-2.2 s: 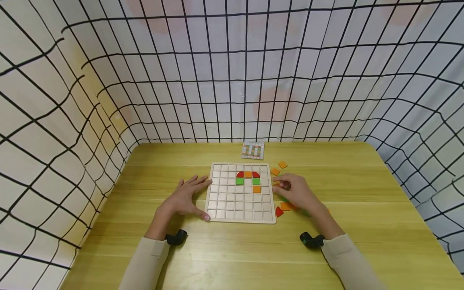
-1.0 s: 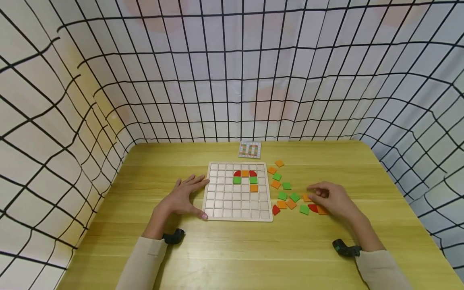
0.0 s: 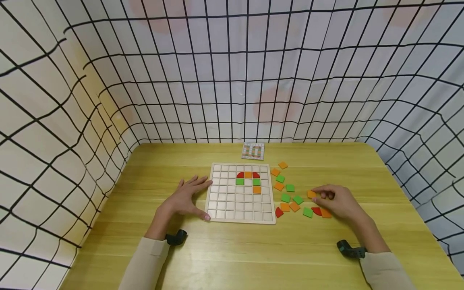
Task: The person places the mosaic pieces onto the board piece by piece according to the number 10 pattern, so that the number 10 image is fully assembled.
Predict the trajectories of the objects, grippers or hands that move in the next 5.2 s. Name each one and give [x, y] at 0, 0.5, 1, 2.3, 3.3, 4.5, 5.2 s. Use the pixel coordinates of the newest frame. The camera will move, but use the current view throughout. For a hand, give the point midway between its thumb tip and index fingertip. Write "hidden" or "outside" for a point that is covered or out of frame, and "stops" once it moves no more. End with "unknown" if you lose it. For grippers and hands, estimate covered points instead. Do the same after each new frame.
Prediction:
orange square tile: [311, 194] [307, 189] [277, 185] [240, 188] stops
right hand: [314, 196] [310, 190] [280, 187] [243, 189] [248, 188] [300, 193] [307, 195]

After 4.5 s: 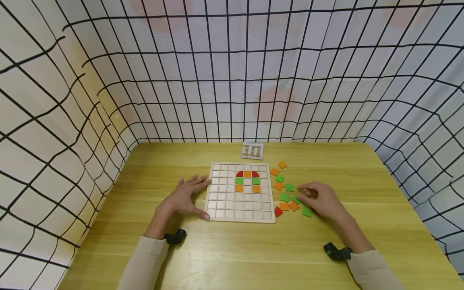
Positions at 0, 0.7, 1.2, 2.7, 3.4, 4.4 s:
green square tile: [296, 199] [302, 198] [300, 196] [266, 194] [257, 195] [256, 197]
right hand: [299, 192] [306, 194] [303, 197] [270, 195] [260, 197] [276, 191]

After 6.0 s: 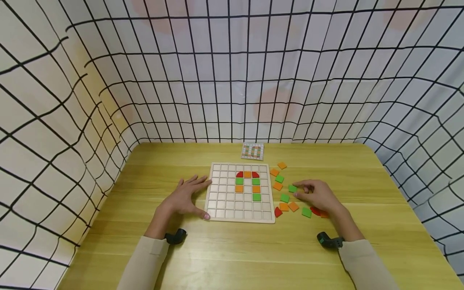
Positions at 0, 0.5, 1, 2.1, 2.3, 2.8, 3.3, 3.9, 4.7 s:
green square tile: [293, 188] [292, 188] [279, 186] [242, 194] stops
right hand: [296, 189] [296, 189] [282, 188] [245, 195] [243, 196] [242, 196] [247, 195] [271, 196] [312, 205]

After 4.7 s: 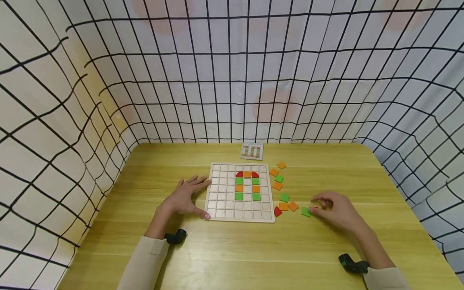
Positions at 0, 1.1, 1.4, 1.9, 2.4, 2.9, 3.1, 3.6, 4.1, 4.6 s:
red quarter-circle tile: hidden [311, 197] [310, 196] [310, 196] [308, 196] [287, 195] [277, 197] [260, 203] stops
right hand: [312, 204] [312, 198] [312, 196] [312, 197] [308, 197] [287, 197] [277, 199] [262, 205] [259, 206] [266, 202]

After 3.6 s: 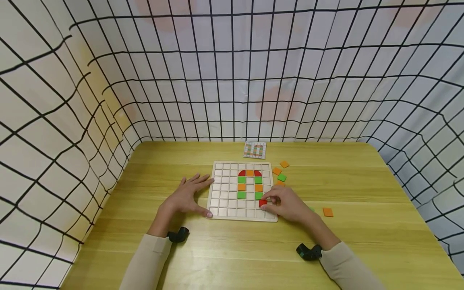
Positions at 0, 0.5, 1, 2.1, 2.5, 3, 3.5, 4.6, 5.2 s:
orange square tile: hidden hidden hidden [296, 204] [299, 205] [297, 203] [287, 197] [252, 202] [251, 203]
right hand: [264, 204] [261, 205] [269, 201] [298, 204] [301, 205] [300, 203] [290, 199] [256, 204] [254, 205]

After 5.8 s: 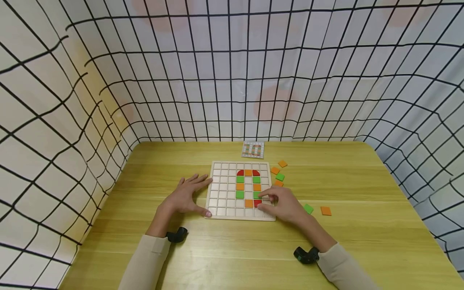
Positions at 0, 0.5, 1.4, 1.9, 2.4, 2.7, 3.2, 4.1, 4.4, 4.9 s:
red quarter-circle tile: [278, 210] [278, 210] [281, 208] [280, 203] [266, 196] [253, 198] [240, 202] stops
right hand: [261, 202] [276, 202] [283, 210] [281, 204] [268, 199] [257, 199] [243, 204] [243, 203] [244, 202] [270, 197]

